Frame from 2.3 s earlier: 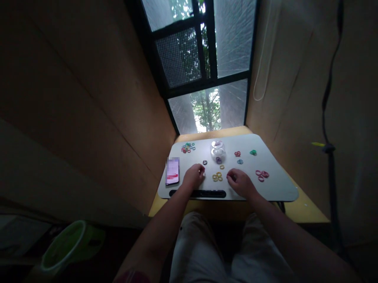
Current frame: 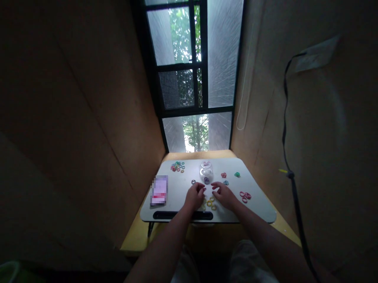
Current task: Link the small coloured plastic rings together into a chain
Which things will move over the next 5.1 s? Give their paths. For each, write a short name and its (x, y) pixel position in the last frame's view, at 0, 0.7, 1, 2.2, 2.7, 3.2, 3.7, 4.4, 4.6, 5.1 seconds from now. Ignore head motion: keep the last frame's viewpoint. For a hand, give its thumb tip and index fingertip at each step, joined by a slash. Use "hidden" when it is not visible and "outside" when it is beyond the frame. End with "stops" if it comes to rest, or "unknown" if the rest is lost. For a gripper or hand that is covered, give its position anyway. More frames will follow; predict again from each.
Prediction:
right hand: (214, 192)/(211, 185) (210, 190)/(208, 192) (211, 189)/(212, 194) (213, 192)/(213, 195) stops

